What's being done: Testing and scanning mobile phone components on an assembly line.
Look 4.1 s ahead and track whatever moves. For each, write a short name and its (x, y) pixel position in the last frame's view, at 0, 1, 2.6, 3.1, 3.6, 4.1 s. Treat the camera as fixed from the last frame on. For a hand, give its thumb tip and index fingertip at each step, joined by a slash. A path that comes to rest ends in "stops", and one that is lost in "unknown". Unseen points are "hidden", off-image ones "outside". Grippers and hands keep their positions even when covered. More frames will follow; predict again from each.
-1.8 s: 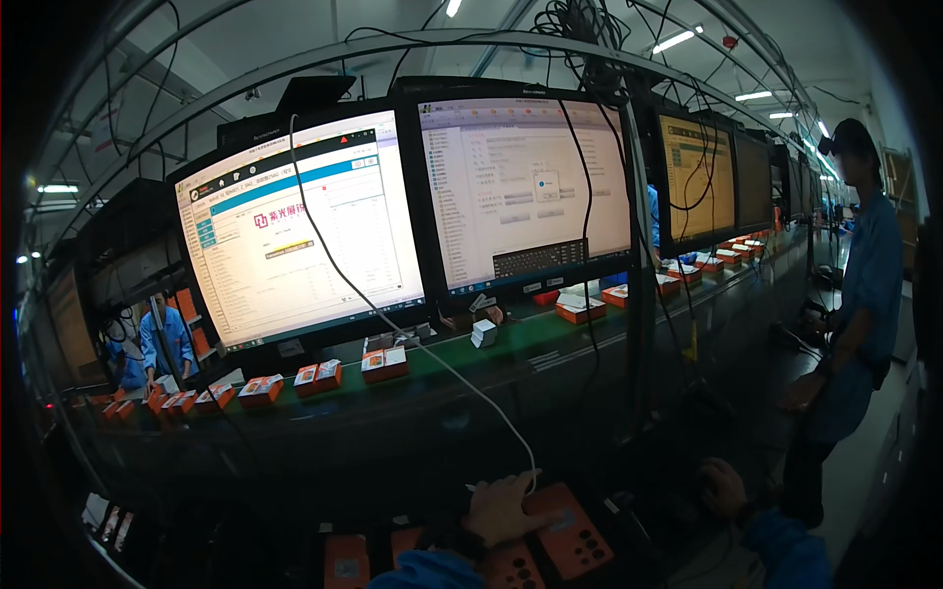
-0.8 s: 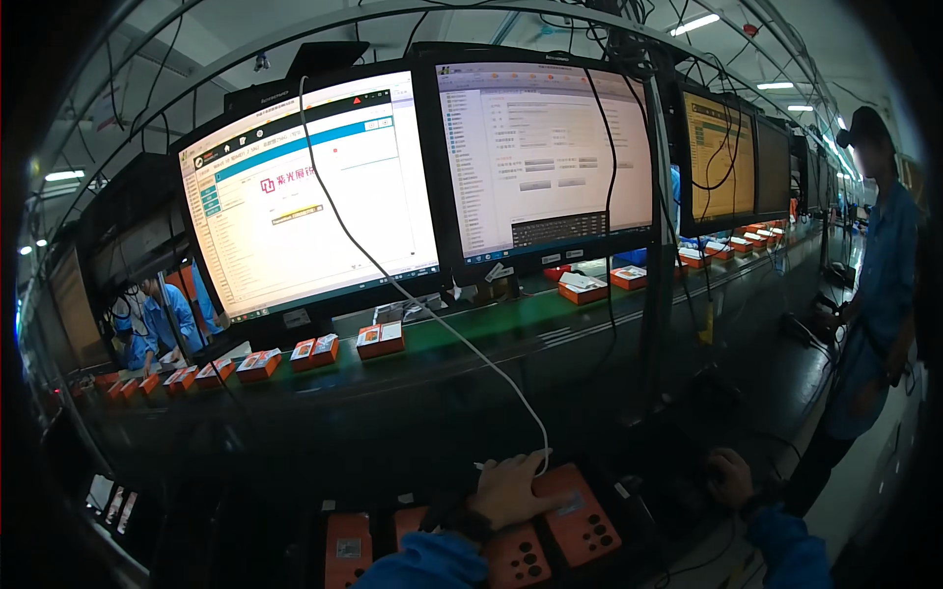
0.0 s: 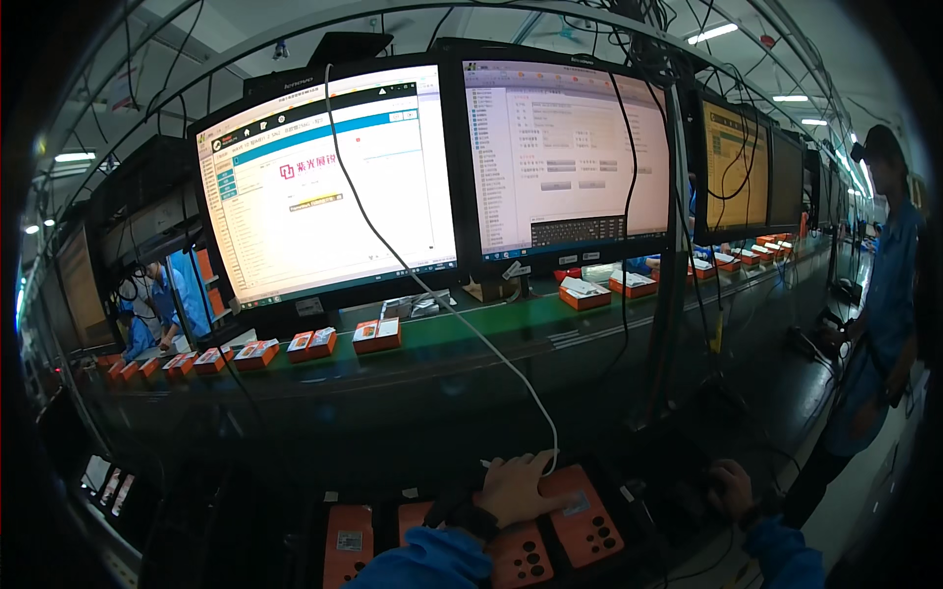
black barcode scanner: (637, 492) (637, 492) (652, 465) (634, 470) (636, 470) (628, 473)
white USB cable: (451, 309) (442, 314) (546, 350) (563, 352) (516, 336) (458, 388)
black USB cable: (623, 262) (623, 262) (623, 262) (623, 262) (623, 262) (746, 353)
left hand: (578, 502)/(551, 451) (574, 504)/(549, 452) (547, 474)/(540, 469) (561, 477)/(549, 471) (562, 461)/(557, 458) (559, 537)/(547, 496)
right hand: (710, 496)/(711, 476) (709, 491)/(709, 472) (678, 470)/(661, 478) (684, 471)/(655, 489) (622, 444)/(633, 417) (748, 529)/(726, 523)

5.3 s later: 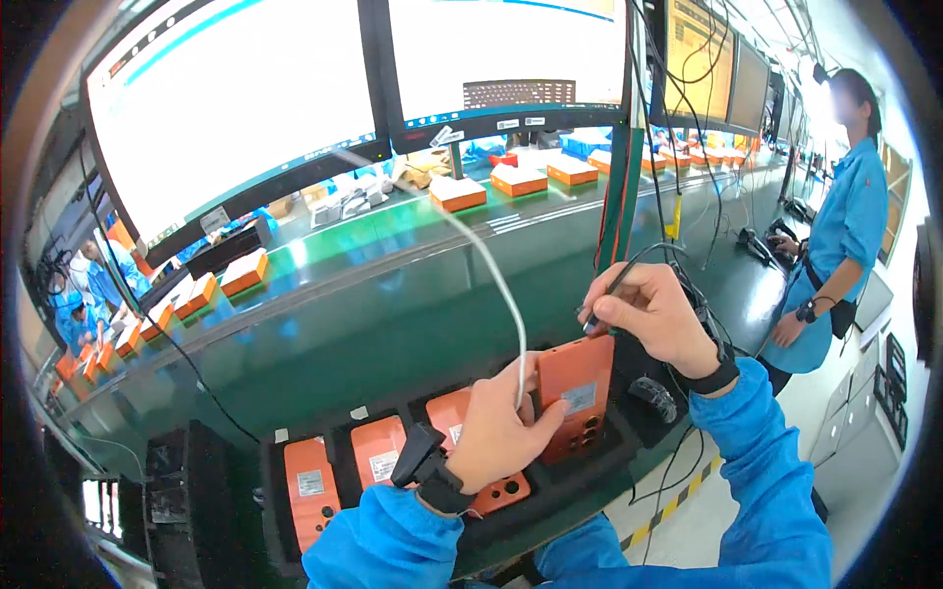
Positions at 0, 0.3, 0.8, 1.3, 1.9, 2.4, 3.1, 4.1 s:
orange smartphone: (575, 396) (574, 397) (543, 373) (541, 386) stops
white USB cable: (471, 239) (448, 231) (449, 229) (427, 206) (224, 183) stops
black USB cable: (656, 246) (632, 227) (575, 237) (575, 237) (575, 237) (575, 237) (575, 237) hidden
left hand: (562, 403)/(551, 359) (563, 404)/(557, 357) (515, 362)/(492, 326) (466, 354)/(439, 336) (305, 443)/(305, 388) (182, 488)/(173, 473) unknown
right hand: (599, 302)/(591, 300) (579, 334)/(575, 328) (722, 252)/(714, 242) (650, 424)/(654, 398) (646, 425)/(656, 378) (666, 402)/(664, 360) (673, 374)/(653, 365) (644, 419)/(644, 387)

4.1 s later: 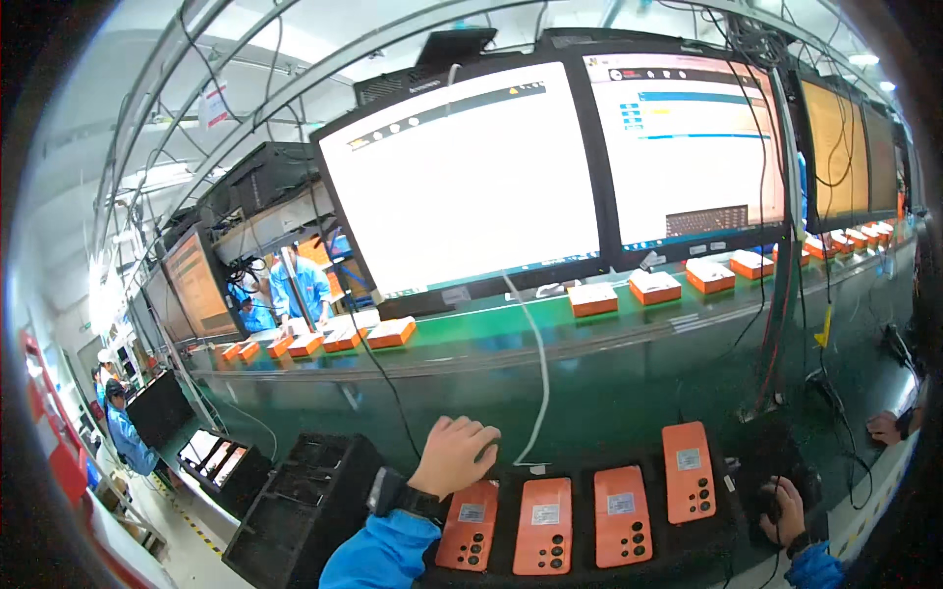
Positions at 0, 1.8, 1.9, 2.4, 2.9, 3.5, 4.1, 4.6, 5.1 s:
left hand: (494, 448)/(494, 437) (496, 458)/(482, 466) (496, 458)/(482, 466) (495, 457)/(481, 466) (497, 456)/(483, 466) (500, 453)/(485, 463) (485, 464)/(487, 455) (481, 466)/(493, 454) (496, 454)/(485, 462)
right hand: (762, 521)/(771, 491) (767, 510)/(766, 488) (766, 510)/(766, 487) (768, 508)/(767, 487) (771, 505)/(766, 488) (769, 511)/(767, 488) (771, 509)/(772, 490) (769, 505)/(771, 482) (777, 501)/(775, 482)

